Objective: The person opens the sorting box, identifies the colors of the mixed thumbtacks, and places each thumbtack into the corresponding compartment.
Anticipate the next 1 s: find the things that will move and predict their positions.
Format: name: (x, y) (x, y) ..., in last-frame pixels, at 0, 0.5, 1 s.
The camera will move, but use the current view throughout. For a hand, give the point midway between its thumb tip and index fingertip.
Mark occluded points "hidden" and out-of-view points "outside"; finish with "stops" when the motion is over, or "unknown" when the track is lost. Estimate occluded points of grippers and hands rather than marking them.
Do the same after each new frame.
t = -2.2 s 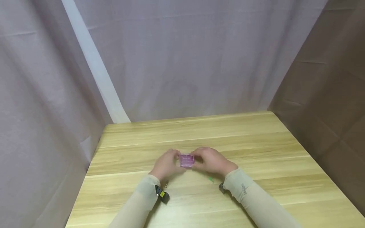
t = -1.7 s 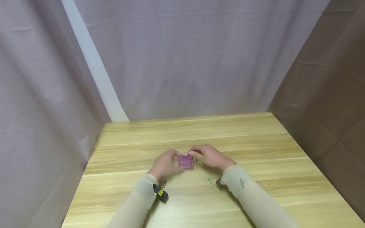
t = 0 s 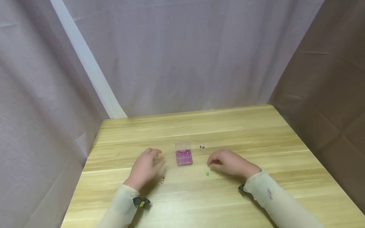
left hand: (170, 156) (166, 166) (168, 166)

